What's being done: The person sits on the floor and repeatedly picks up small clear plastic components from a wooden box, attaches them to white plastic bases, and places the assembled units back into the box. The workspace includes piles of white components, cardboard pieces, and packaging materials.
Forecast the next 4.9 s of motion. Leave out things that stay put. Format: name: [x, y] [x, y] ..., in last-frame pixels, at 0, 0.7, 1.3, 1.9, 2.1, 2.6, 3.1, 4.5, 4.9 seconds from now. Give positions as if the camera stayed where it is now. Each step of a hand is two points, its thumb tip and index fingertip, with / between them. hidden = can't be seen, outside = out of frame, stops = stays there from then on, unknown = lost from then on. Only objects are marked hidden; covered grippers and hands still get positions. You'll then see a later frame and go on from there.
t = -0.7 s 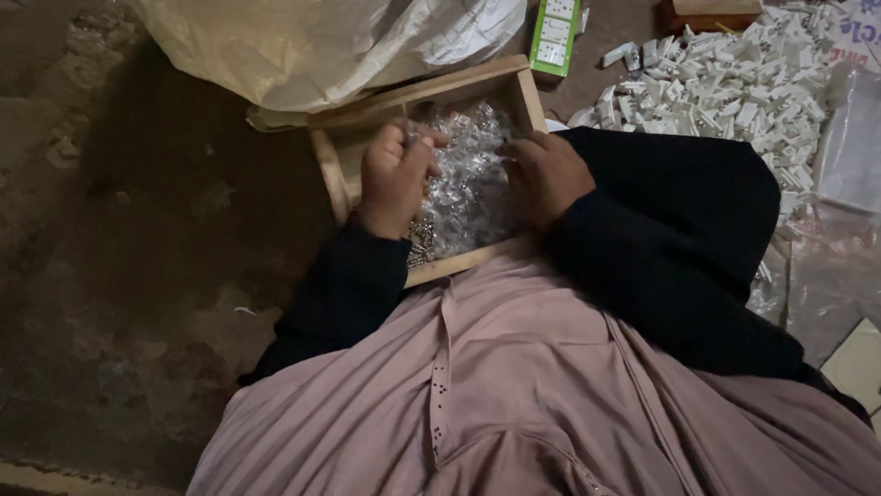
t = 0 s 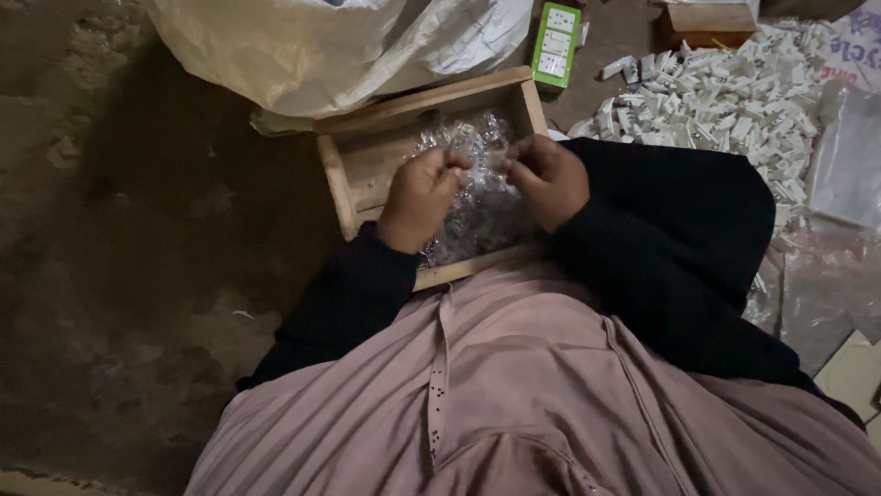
small clear plastic piece: [483, 164] [487, 182] [486, 190] [487, 186] [486, 186] [487, 191] [492, 182] [502, 198] [495, 192]
left hand: [462, 171]/[469, 167] [480, 186]/[483, 186] [482, 186]/[480, 188] [479, 185]/[479, 186] [480, 187]/[480, 189] [481, 194]/[481, 187] [483, 191]/[480, 195] [491, 222]/[493, 204] [481, 212]/[487, 203]
right hand: [507, 166]/[508, 165] [500, 184]/[494, 173] [493, 196]/[492, 190] [505, 188]/[506, 188] [500, 190]/[499, 184] [493, 201]/[496, 186] [507, 175]/[503, 177] [513, 183]/[511, 185] [505, 191]/[498, 186]

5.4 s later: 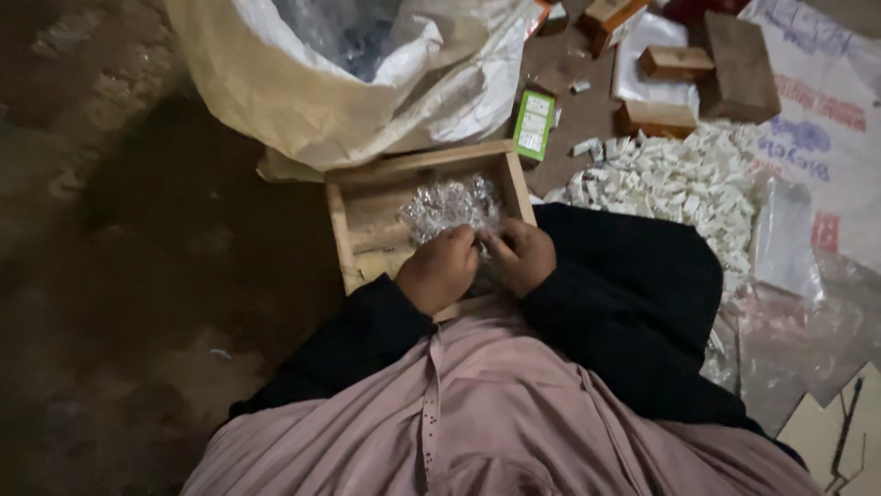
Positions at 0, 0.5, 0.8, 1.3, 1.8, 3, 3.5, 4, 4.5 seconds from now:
small clear plastic piece: hidden hidden hidden hidden hidden hidden [458, 231] [476, 241] [470, 245]
left hand: [473, 250]/[470, 246] [470, 248]/[466, 246] [469, 257]/[458, 257] [466, 258]/[459, 254] [461, 252]/[455, 250] [447, 225]/[446, 229] [452, 236]/[456, 237] [467, 250]/[465, 242] [464, 248]/[462, 246]
right hand: [485, 238]/[489, 237] [480, 267]/[484, 264] [482, 266]/[483, 259] [491, 259]/[493, 265] [493, 263]/[494, 262] [475, 267]/[465, 240] [476, 264]/[469, 228] [489, 237]/[490, 236] [481, 248]/[479, 248]

